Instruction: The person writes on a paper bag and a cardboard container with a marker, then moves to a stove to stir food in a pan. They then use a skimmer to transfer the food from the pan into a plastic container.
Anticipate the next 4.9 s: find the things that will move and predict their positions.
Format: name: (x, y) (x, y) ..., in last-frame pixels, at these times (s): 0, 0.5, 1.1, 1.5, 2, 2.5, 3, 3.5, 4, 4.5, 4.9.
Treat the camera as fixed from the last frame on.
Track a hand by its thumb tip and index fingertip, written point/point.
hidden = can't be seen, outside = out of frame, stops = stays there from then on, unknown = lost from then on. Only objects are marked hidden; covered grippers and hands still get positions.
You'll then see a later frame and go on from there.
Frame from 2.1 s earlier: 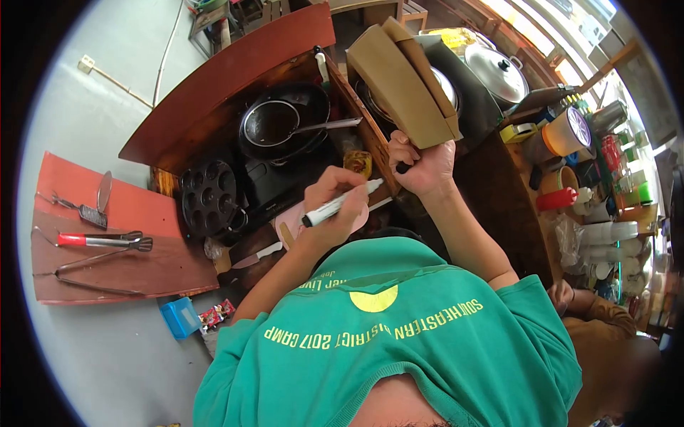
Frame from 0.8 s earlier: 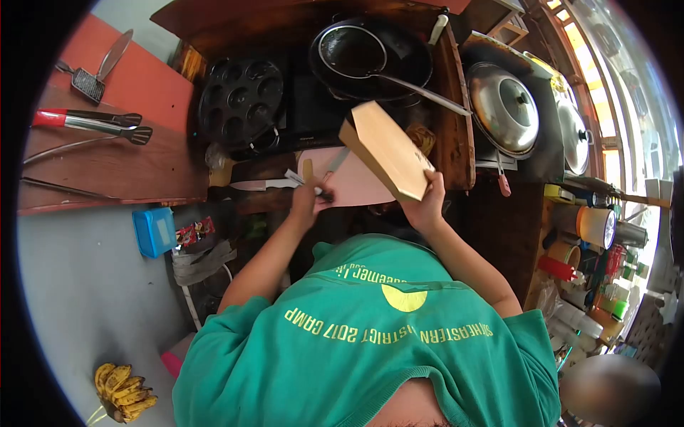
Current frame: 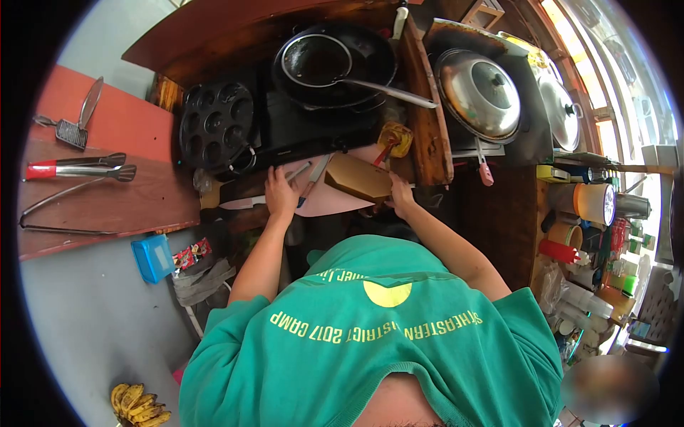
domed steel wok lid: (480, 95) (480, 95) (442, 84) (453, 86) (468, 84) (469, 83) (470, 83) (471, 87) (473, 87) (469, 90) (478, 94)
metal ladle with pink handle: (483, 167) (483, 167) (480, 141) (480, 148) (490, 153) (476, 150) (461, 135) (470, 135) (475, 140) (479, 154) (481, 152)
left hand: (289, 180)/(281, 166) (484, 189)/(479, 166) (487, 156)/(484, 150) (485, 150)/(480, 150) (495, 167)/(492, 162) (485, 171)/(481, 167) (474, 162)/(474, 159) (484, 140)/(476, 141) (489, 151)/(482, 150) (504, 185)/(478, 170) (353, 192)/(350, 184)
right hand: (390, 169)/(391, 173) (527, 130)/(524, 133) (501, 80)/(505, 72) (504, 81)/(510, 75) (510, 80)/(515, 72) (506, 78)/(512, 74) (504, 79)/(511, 74) (503, 84)/(508, 77) (506, 80)/(511, 75) (497, 82)/(501, 75) (508, 78)/(514, 72)

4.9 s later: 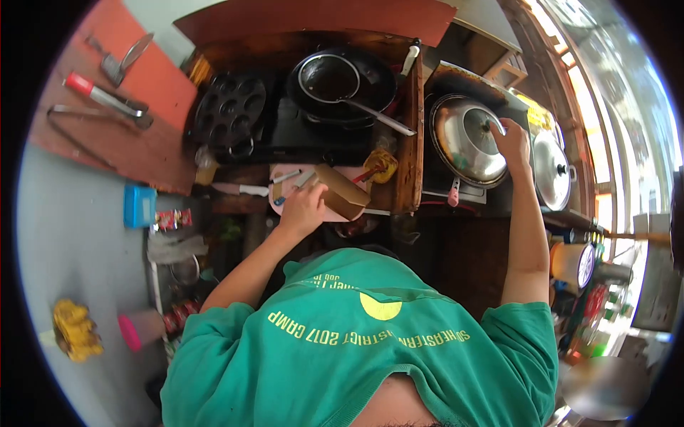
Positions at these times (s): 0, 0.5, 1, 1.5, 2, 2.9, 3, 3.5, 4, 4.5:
orange plastic tub: hidden (535, 299) (535, 299) (535, 299) (535, 299) (535, 299) (535, 299) (536, 299) (533, 303) (558, 300)
clear plastic bag: hidden (514, 345) (514, 345) (514, 345) (518, 343) (524, 344) (532, 344) (530, 349) stops
left hand: (323, 195)/(322, 187) (406, 152)/(409, 143) (451, 170)/(454, 160) (462, 208)/(464, 201) (483, 221)/(484, 215) (501, 228)/(504, 220) (503, 231)/(506, 224) (490, 248)/(493, 240) (482, 263)/(487, 257) (540, 297)/(558, 273)
right hand: (493, 122)/(502, 118) (444, 236)/(444, 236) (382, 310)/(388, 316) (498, 345)/(497, 356) (524, 348)/(517, 350) (540, 355)/(544, 359) (551, 351)/(556, 355) (538, 310)/(530, 308) (527, 315)/(525, 314) (552, 331)/(550, 330)

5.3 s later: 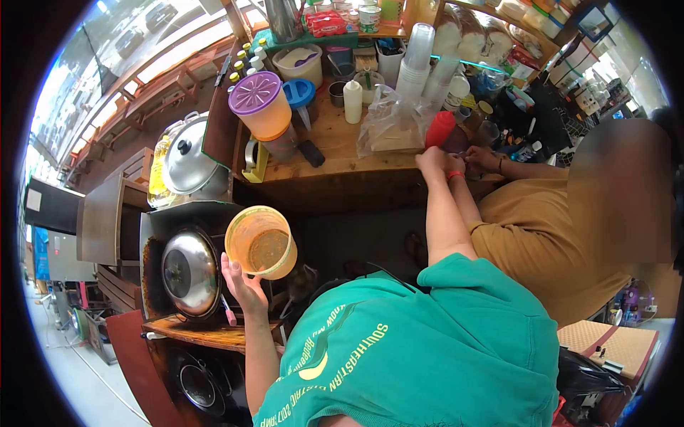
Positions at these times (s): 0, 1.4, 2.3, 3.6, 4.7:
orange plastic tub: (261, 242) (254, 245) (196, 380) outside outside
left hand: (233, 261)/(226, 248) (223, 264)/(221, 242) (187, 419)/(172, 390) outside outside
right hand: (419, 153)/(426, 154) (450, 138)/(453, 137) (354, 56)/(358, 55) outside outside/(286, 426)

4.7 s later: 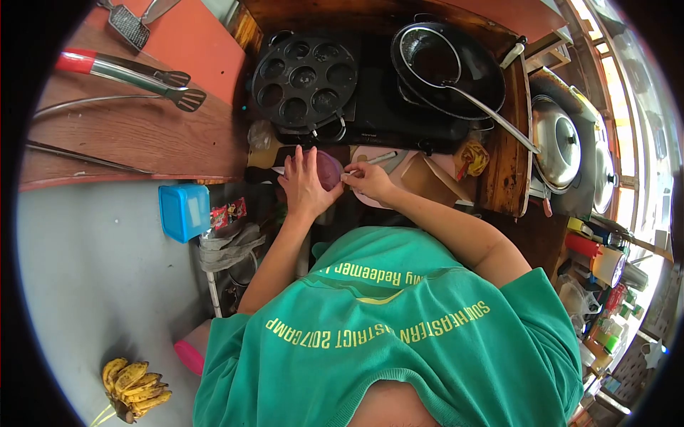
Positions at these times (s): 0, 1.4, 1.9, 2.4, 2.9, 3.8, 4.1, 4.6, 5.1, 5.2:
domed steel wok lid: (558, 147) (558, 147) (558, 147) (558, 147) (558, 147) (558, 147) (556, 149) (574, 144) (501, 20) (406, 11)
orange plastic tub: (325, 179) (196, 285) (179, 273) hidden hidden hidden (240, 310) (240, 310) hidden hidden
round purple plastic lid: (323, 171) (184, 282) (166, 271) hidden hidden (236, 333) (236, 333) (236, 333) hidden hidden
left hand: (340, 182)/(313, 146) (201, 284)/(159, 275) (185, 260)/(160, 261) (452, 241)/(455, 200) (554, 272)/(573, 229) (590, 187)/(589, 173) (585, 157)/(584, 144) (604, 149)/(602, 138) (552, 0)/outside outside
right hand: (343, 175)/(346, 171) (371, 175)/(366, 177) (364, 187)/(358, 187) (419, 166)/(382, 172) (584, 292)/(571, 274) (570, 270)/(567, 267) (549, 266)/(546, 261) (532, 277)/(531, 274) (486, 260)/(487, 258) (466, 253)/(468, 251)

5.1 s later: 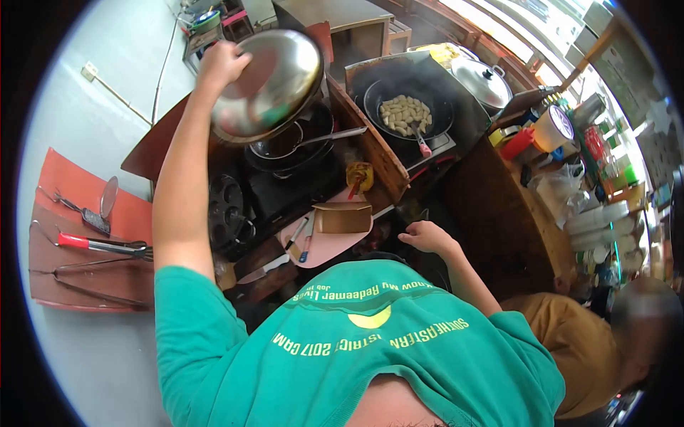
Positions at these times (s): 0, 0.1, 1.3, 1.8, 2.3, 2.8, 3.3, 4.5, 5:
domed steel wok lid: (265, 84) (224, 131) (214, 209) (207, 211) (215, 206) stops
metal ladle with pink handle: (421, 142) (421, 142) (421, 142) (421, 142) (421, 142) (423, 138) (395, 111) (380, 124) (395, 110)
wire mesh skimmer: (277, 140) (277, 140) (277, 138) (270, 123) (322, 90) (435, 83) (438, 85) (429, 105) (432, 109)
left hand: (249, 52)/(236, 54) (206, 102)/(197, 104) (198, 197)/(188, 195) (198, 189)/(184, 180) (294, 160)/(283, 153) (433, 161)/(427, 147) (404, 103)/(402, 100) (372, 111)/(373, 114) (388, 98)/(386, 100)
right hand: (402, 234)/(410, 232) (374, 242)/(384, 240) (317, 166)/(323, 166) (300, 175)/(308, 180) (379, 155)/(380, 157) (461, 133)/(464, 142) (469, 132)/(469, 135) (468, 143)/(466, 144) (472, 142)/(475, 145)

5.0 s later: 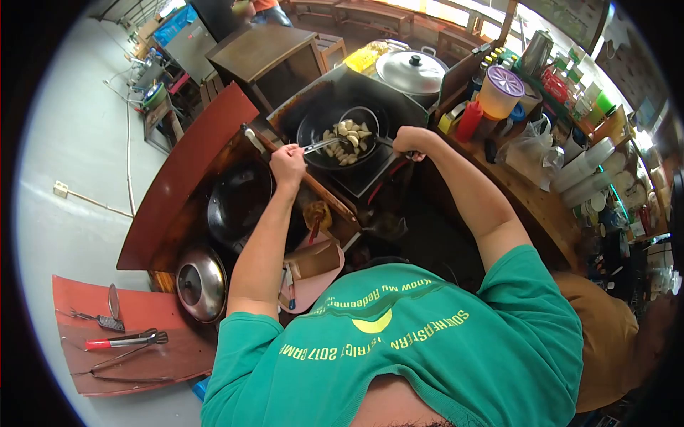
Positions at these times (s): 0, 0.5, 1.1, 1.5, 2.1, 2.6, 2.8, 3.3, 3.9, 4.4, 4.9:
metal ladle with pink handle: (318, 146) (288, 126) (300, 165) (304, 163) (313, 140) (293, 136) (296, 144) (307, 162) (328, 157) (327, 149) (319, 146)
wire mesh skimmer: (358, 128) (362, 114) (357, 124) (377, 129) (367, 135) (370, 130) (363, 129) (348, 118) (347, 115) (357, 123) (360, 126)
pale fried food pieces: (346, 141) (349, 136) (346, 145) (347, 141) (346, 144) (348, 138) (348, 138) (350, 126) (350, 124) (362, 128) (364, 129)
left hand: (299, 144)/(299, 146) (273, 128)/(273, 125) (278, 161)/(278, 165) (275, 158)/(279, 161) (296, 142)/(294, 142) (280, 137)/(278, 134) (282, 141)/(280, 138) (285, 159)/(288, 161) (313, 158)/(314, 158) (317, 149)/(319, 148) (305, 150)/(305, 147)
right hand: (400, 151)/(405, 153) (401, 143)/(405, 145) (391, 166)/(400, 162) (402, 172)/(402, 172) (382, 169)/(386, 170) (387, 163)/(391, 166) (390, 164)/(390, 163) (387, 142)/(391, 144) (389, 144)/(394, 146) (403, 155)/(409, 156) (411, 155)/(417, 155)

